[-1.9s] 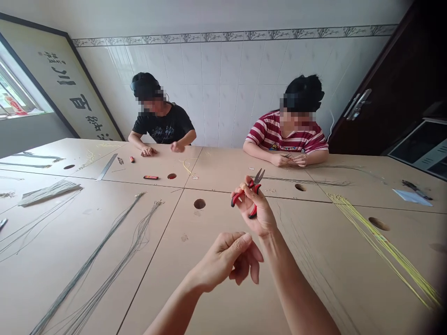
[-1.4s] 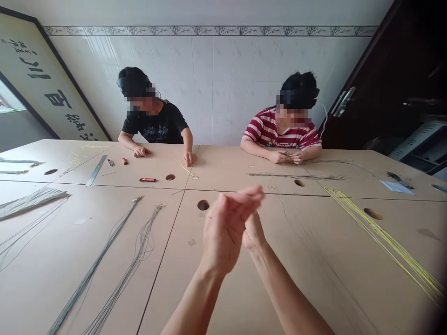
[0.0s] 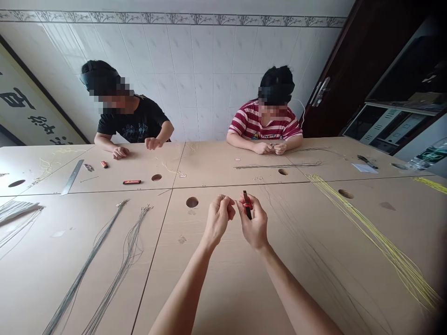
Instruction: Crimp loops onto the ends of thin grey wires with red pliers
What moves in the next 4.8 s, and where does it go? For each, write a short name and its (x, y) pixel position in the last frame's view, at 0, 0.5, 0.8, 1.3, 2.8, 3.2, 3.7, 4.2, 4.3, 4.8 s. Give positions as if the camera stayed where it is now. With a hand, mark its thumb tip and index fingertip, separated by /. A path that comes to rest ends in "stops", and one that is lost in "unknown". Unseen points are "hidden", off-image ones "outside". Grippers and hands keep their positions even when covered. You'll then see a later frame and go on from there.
red and black pliers: (247, 204) (248, 211) (248, 215) (244, 212) (247, 213) stops
left hand: (230, 198)/(232, 207) (236, 206)/(235, 212) (235, 210)/(233, 215) (228, 206)/(227, 212) (223, 205)/(227, 206) (223, 205)/(227, 207) (223, 206)/(228, 207) (224, 206)/(228, 208) (223, 206)/(229, 208) (224, 209)/(226, 214)
right hand: (239, 204)/(239, 197) (241, 210)/(239, 203) (242, 213)/(239, 206) (238, 210)/(235, 203) (246, 216)/(239, 208) (246, 216)/(239, 209) (246, 215)/(239, 210) (246, 215)/(238, 209) (246, 215)/(239, 209) (250, 216)/(242, 212)

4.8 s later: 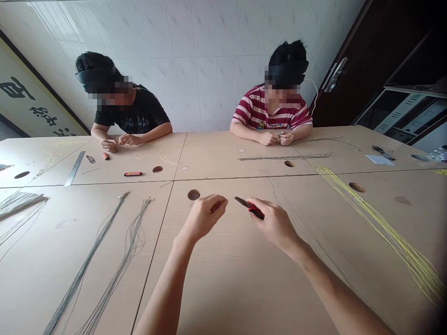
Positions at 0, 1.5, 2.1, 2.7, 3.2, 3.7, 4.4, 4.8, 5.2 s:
red and black pliers: (251, 207) (242, 226) (243, 227) (243, 227) (244, 228) (244, 228) (246, 229) (252, 217) (239, 204)
thin grey wire: (231, 198) (226, 220) (228, 223) (228, 223) (228, 223) (229, 224) (230, 224) (222, 209) (224, 209)
left hand: (225, 203)/(227, 208) (218, 197)/(222, 198) (218, 198)/(222, 199) (218, 199)/(222, 199) (218, 199)/(222, 199) (219, 199)/(222, 200) (213, 198)/(217, 198) (199, 194)/(197, 197) (204, 183)/(203, 185)
right hand: (253, 210)/(244, 206) (246, 229)/(240, 230) (247, 230)/(244, 234) (249, 230)/(245, 235) (249, 230)/(246, 235) (250, 231)/(245, 234) (252, 230)/(246, 233) (250, 217)/(248, 217) (227, 209)/(228, 207)

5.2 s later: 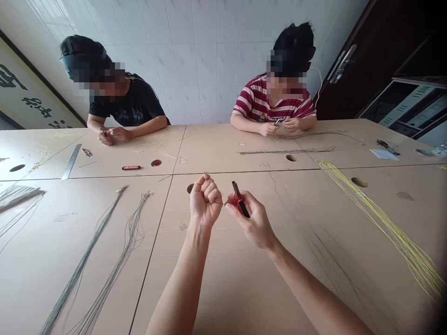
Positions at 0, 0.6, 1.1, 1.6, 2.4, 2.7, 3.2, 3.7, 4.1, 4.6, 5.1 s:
red and black pliers: (240, 199) (239, 201) (242, 199) (254, 193) (247, 195) (246, 196) (247, 197) (245, 197) (248, 195) (252, 191) (245, 196)
thin grey wire: (224, 204) (226, 202) (226, 194) (215, 193) (164, 202) stops
left hand: (204, 177)/(203, 179) (207, 175)/(207, 180) (214, 177)/(215, 183) (138, 177)/(141, 181) (235, 201)/(239, 201) (236, 200)/(241, 204) (234, 199)/(237, 202) (235, 201)/(239, 204) (233, 199)/(236, 199) (229, 192)/(230, 197) (230, 189)/(231, 194)
right hand: (228, 204)/(229, 202) (226, 207)/(229, 203) (233, 201)/(233, 196) (247, 194)/(247, 191) (239, 198)/(239, 192) (238, 199)/(237, 193) (240, 199)/(237, 194) (240, 199)/(236, 194) (241, 198)/(238, 192) (241, 193)/(243, 186) (234, 199)/(233, 189)

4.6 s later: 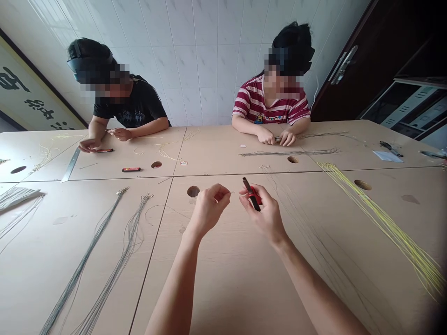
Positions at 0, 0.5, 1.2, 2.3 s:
left hand: (229, 195)/(230, 201) (229, 192)/(231, 197) (233, 204)/(247, 196) (241, 190)/(244, 193)
right hand: (241, 197)/(242, 190) (234, 202)/(233, 193) (244, 190)/(249, 186) (247, 191)/(247, 186)

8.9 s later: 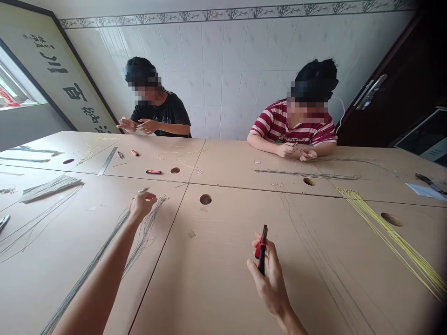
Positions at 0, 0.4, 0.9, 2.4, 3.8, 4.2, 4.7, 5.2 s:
red and black pliers: (262, 248) (265, 249) (262, 250) (249, 246) (202, 220) (205, 221) (224, 204) (280, 197)
thin grey wire: hidden hidden hidden (146, 236) (152, 237) (183, 220) (192, 212) (218, 209)
right hand: (250, 258)/(255, 238) (253, 258)/(258, 240) (251, 260)/(255, 242) (239, 244)/(240, 246) (193, 208)/(190, 213) (196, 208)/(194, 210) (214, 197)/(213, 202) (266, 186)/(269, 191)

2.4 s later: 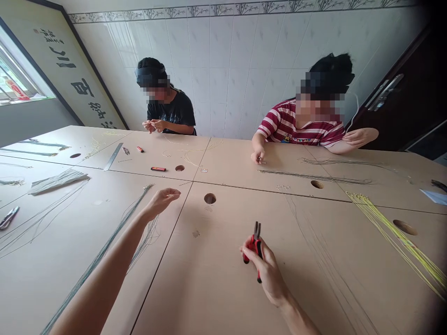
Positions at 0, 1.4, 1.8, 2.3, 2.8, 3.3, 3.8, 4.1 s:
red and black pliers: (255, 248) (207, 219) (210, 220) (229, 204) (289, 199) (417, 211) (422, 219) (343, 214)
thin grey wire: (150, 233) (156, 234) (187, 219) (196, 211) (224, 209) (224, 235) (276, 237) (279, 235)
left hand: (180, 195)/(179, 197) (194, 205)/(195, 206) (180, 222)/(166, 209) unknown
right hand: (245, 246)/(246, 248) (198, 207)/(195, 211) (201, 207)/(198, 209) (219, 197)/(219, 201) (275, 187)/(277, 192) (384, 193)/(394, 197) (381, 203)/(384, 206) (316, 207)/(320, 215)

